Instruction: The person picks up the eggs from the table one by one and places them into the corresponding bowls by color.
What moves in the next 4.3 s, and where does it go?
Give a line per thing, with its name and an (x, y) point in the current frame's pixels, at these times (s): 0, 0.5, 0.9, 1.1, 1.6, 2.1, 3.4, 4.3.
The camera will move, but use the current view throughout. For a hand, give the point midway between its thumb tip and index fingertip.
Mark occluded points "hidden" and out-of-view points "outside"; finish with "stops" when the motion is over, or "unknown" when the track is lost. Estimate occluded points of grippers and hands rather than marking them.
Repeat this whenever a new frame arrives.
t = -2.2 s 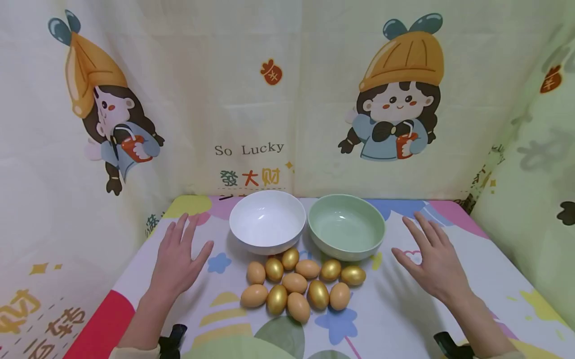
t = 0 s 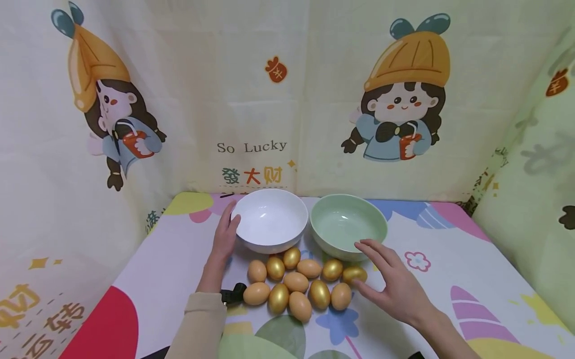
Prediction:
brown egg: (341, 296) (341, 296) (341, 296) (341, 296) (340, 297) (340, 297) (325, 249) (301, 217)
right hand: (357, 267) (341, 284) (336, 295) (334, 298) (333, 302) (333, 302) (319, 253) (294, 221)

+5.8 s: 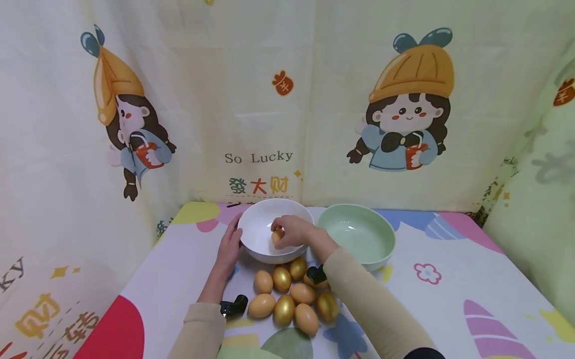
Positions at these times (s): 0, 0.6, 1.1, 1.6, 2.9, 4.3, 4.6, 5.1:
right hand: (273, 241) (274, 248) (272, 238) (276, 230) (294, 246) (307, 279) stops

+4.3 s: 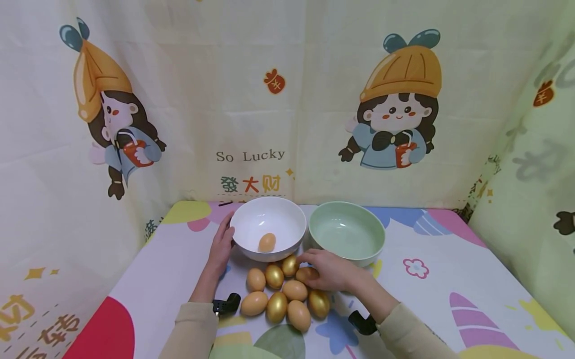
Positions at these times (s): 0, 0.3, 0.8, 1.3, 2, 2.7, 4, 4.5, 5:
brown egg: (307, 275) (308, 276) (307, 274) (305, 264) (302, 240) (289, 224) (279, 235) (279, 238) (279, 240)
right hand: (300, 276) (301, 279) (302, 279) (301, 270) (298, 245) (284, 226) (274, 236) (273, 240) (273, 234)

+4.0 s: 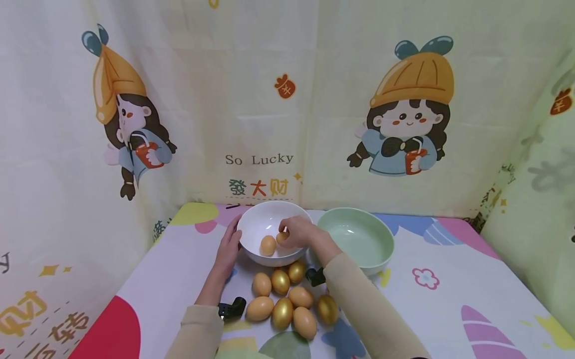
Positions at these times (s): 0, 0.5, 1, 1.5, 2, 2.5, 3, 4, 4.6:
right hand: (280, 240) (280, 245) (279, 238) (281, 228) (285, 230) (290, 243) (295, 251) (293, 286) (294, 296)

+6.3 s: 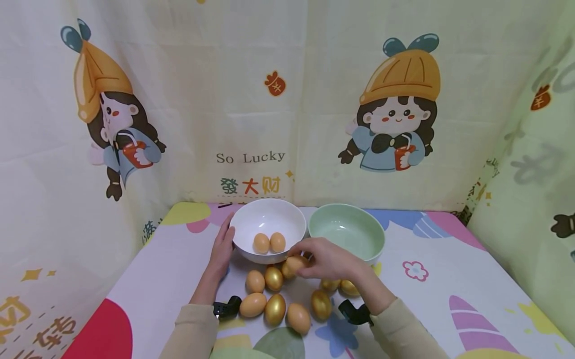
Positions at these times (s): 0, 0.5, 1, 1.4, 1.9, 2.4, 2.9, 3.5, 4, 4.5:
brown egg: (297, 264) (297, 249) (293, 231) (286, 223) (283, 220) (280, 224) (279, 230) (279, 232) stops
right hand: (291, 268) (291, 252) (288, 233) (282, 225) (278, 222) (274, 227) (273, 231) (273, 234) (273, 235) (273, 229)

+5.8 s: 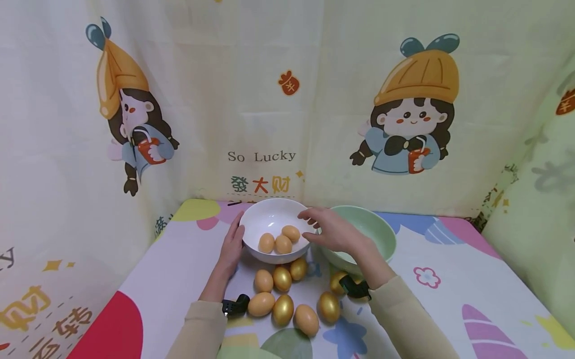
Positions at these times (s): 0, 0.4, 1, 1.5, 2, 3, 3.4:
right hand: (300, 229) (304, 246) (306, 261) (305, 287) (300, 311) (298, 326) (299, 321)

